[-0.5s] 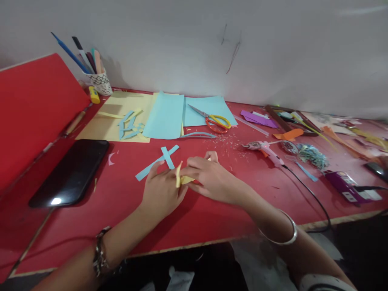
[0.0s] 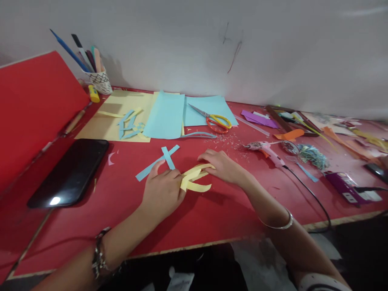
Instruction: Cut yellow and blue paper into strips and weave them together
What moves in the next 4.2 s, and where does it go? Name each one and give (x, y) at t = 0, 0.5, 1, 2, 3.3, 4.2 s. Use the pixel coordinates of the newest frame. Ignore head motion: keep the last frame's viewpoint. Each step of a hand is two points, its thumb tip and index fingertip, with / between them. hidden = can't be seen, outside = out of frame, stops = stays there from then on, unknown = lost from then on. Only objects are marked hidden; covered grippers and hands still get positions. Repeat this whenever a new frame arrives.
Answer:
bunch of yellow paper strips: (193, 178) (194, 177) (197, 175) (196, 175) (192, 178) (198, 184)
right hand: (205, 168)/(199, 165) (211, 163)/(201, 163) (206, 165)/(199, 156) (208, 157)/(201, 163) (187, 177)/(189, 177) (187, 190)/(187, 184)

